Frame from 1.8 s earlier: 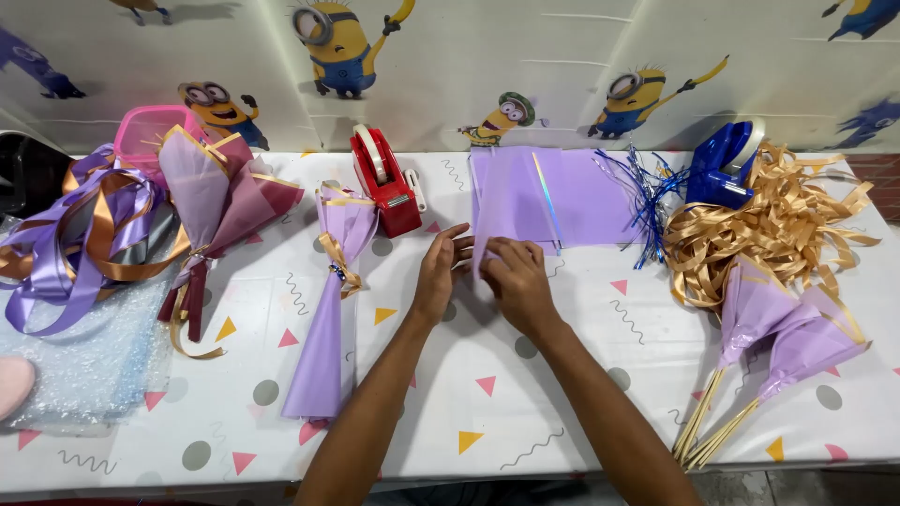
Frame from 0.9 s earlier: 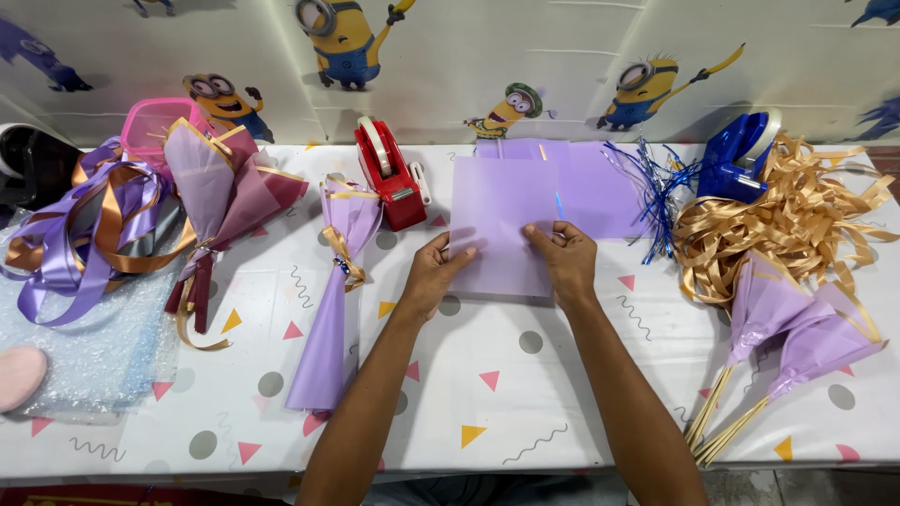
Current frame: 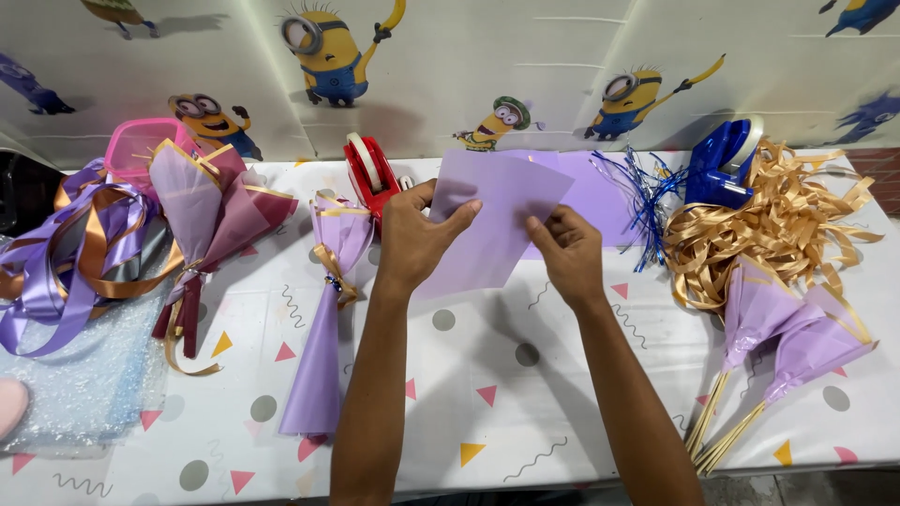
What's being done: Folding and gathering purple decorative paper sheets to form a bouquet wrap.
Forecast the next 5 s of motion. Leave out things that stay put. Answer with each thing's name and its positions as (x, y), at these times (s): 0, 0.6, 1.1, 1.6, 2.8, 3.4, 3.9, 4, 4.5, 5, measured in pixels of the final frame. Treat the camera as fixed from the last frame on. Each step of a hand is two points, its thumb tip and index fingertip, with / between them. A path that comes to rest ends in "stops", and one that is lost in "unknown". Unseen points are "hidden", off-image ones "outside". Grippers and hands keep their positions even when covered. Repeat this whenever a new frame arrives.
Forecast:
translucent purple wrapping sheet: (489, 222) (489, 234) (482, 231) (469, 234) (449, 233) (413, 215) (403, 204) (404, 203) (405, 202) (408, 209)
left hand: (481, 204)/(468, 198) (481, 190)/(482, 183) (481, 204)/(484, 180) (479, 194)/(473, 183) (446, 180)/(436, 178) (366, 157)/(363, 163) (357, 162)/(355, 164) (358, 160)/(357, 162) (348, 162)/(349, 164) (351, 162)/(350, 165)
right hand: (533, 221)/(532, 218) (513, 192)/(516, 212) (495, 208)/(489, 205) (474, 226)/(494, 205) (472, 293)/(478, 222) (482, 246)/(482, 235) (481, 235)/(478, 225) (480, 236)/(478, 221) (483, 230)/(476, 218) (485, 240)/(478, 227)

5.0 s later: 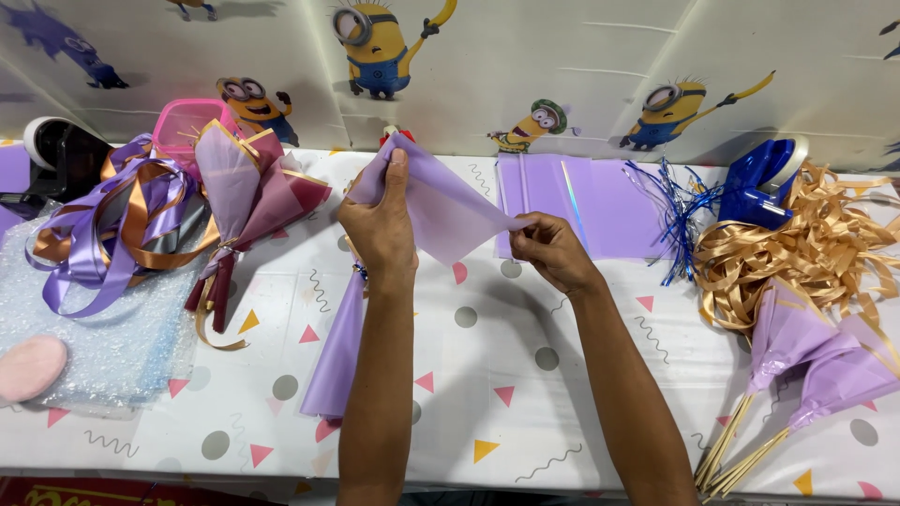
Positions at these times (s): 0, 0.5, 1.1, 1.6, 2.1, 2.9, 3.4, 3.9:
translucent purple wrapping sheet: (444, 204) (436, 201) (512, 245) (517, 258) (517, 265) (516, 261) (522, 264) (522, 253)
left hand: (398, 153)/(396, 156) (397, 149)/(396, 154) (531, 199)/(519, 194) (536, 210)/(528, 203) (531, 211)/(531, 202) (516, 205)/(518, 191) (497, 193)/(521, 194) (521, 193)/(513, 189)
right hand: (516, 240)/(509, 227) (500, 251)/(500, 249) (523, 226)/(530, 207) (525, 228)/(534, 215) (527, 221)/(536, 217) (536, 216)/(543, 212) (540, 224)/(547, 218) (548, 208)/(555, 203)

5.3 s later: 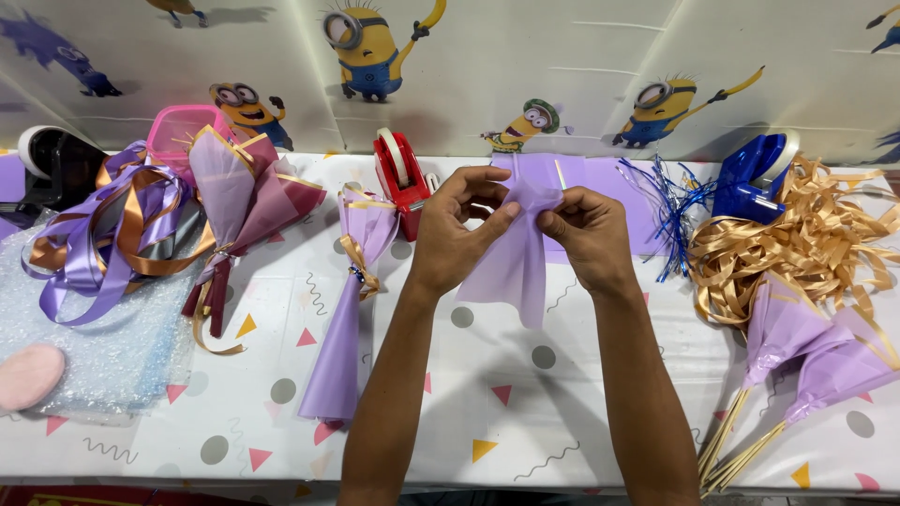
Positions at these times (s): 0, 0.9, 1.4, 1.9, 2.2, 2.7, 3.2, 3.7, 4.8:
translucent purple wrapping sheet: (515, 250) (517, 236) (513, 246) (511, 247) (509, 245) (499, 244) (489, 242) (466, 228) (457, 220)
left hand: (518, 207)/(506, 173) (513, 207)/(508, 194) (520, 212)/(514, 202) (523, 213)/(508, 204) (521, 213)/(503, 204) (509, 206)/(505, 198) (488, 199)/(482, 195) (452, 183)/(451, 181) (433, 169)/(432, 167)
right hand: (534, 214)/(541, 207) (522, 213)/(532, 203) (515, 218)/(524, 204) (519, 211)/(518, 202) (520, 212)/(513, 202) (504, 236)/(513, 195) (494, 267)/(499, 254) (497, 284)/(494, 270) (499, 282)/(496, 270)

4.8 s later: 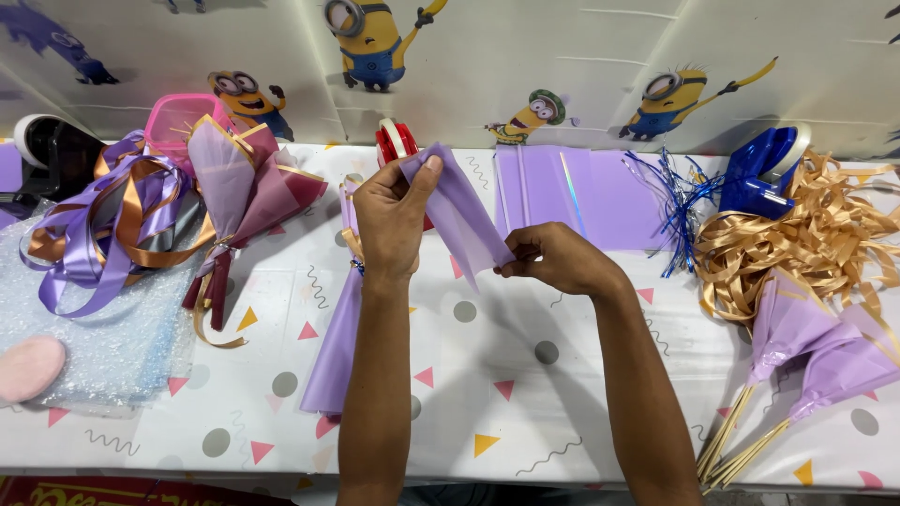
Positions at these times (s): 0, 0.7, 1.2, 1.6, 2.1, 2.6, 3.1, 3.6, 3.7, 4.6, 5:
translucent purple wrapping sheet: (461, 214) (510, 237) (523, 223) (519, 225) (509, 231) (513, 234) (497, 219) (462, 197) (457, 197) (450, 187) (453, 189)
left hand: (438, 162)/(437, 160) (520, 191)/(514, 188) (516, 186)/(510, 180) (521, 186)/(517, 180) (517, 188)/(513, 178) (521, 190)/(519, 182) (478, 167)/(479, 162) (424, 153)/(424, 153) (418, 152)/(418, 152) (388, 152)/(389, 149) (386, 150)/(388, 144)
right hand: (504, 277)/(500, 265) (515, 222)/(531, 191) (553, 189)/(563, 189) (542, 189)/(548, 184) (522, 200)/(522, 192) (524, 200)/(549, 187) (517, 233)/(539, 190) (513, 227)/(516, 221) (512, 229)/(510, 225) (526, 213)/(521, 203) (528, 195)/(525, 172)

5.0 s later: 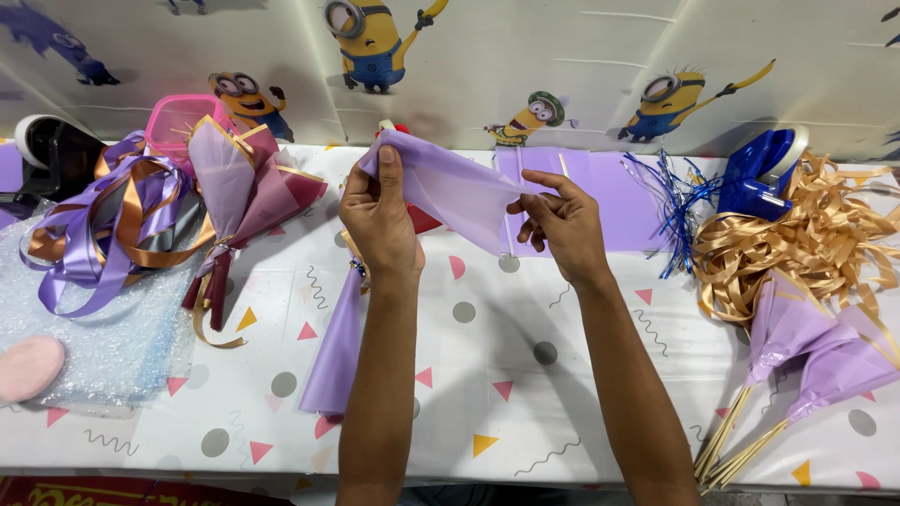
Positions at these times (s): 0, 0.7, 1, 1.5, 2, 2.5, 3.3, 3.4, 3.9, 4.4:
translucent purple wrapping sheet: (453, 190) (452, 197) (450, 197) (455, 196) (441, 193) (486, 224) (481, 224) (481, 225) (451, 204) (453, 199)
left hand: (386, 152)/(388, 146) (371, 146)/(375, 144) (373, 149)/(378, 149) (382, 153)/(382, 154) (376, 152)/(373, 150) (475, 168)/(471, 165) (465, 164)/(465, 159) (464, 166)/(462, 160) (402, 153)/(402, 150) (398, 150)/(397, 148)
right hand: (527, 196)/(525, 174) (532, 205)/(523, 208) (529, 214)/(525, 219) (545, 202)/(540, 214) (517, 219)/(529, 230) (549, 200)/(535, 190) (499, 255)/(503, 242) (501, 260)/(501, 242) (513, 250)/(523, 238) (510, 223)/(521, 223)

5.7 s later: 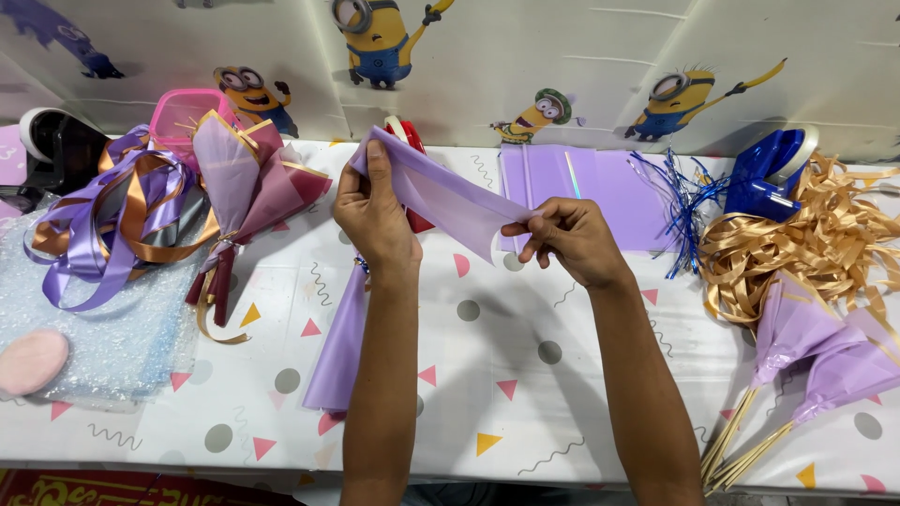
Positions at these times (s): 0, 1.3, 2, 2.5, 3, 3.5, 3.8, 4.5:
translucent purple wrapping sheet: (447, 194) (505, 228) (494, 227) (483, 221) (479, 219) (483, 223) (482, 222) (512, 231)
left hand: (373, 149)/(372, 146) (509, 175)/(506, 169) (479, 166)/(478, 161) (460, 158)/(461, 152) (450, 155)/(449, 151) (455, 155)/(455, 153) (453, 155)/(455, 154) (530, 195)/(525, 188)
right hand: (529, 221)/(527, 228) (514, 249)/(511, 211) (509, 257)/(508, 248) (513, 267)/(509, 253) (513, 273)/(514, 259) (514, 280)/(523, 257) (515, 279)/(524, 258) (520, 216)/(527, 199)

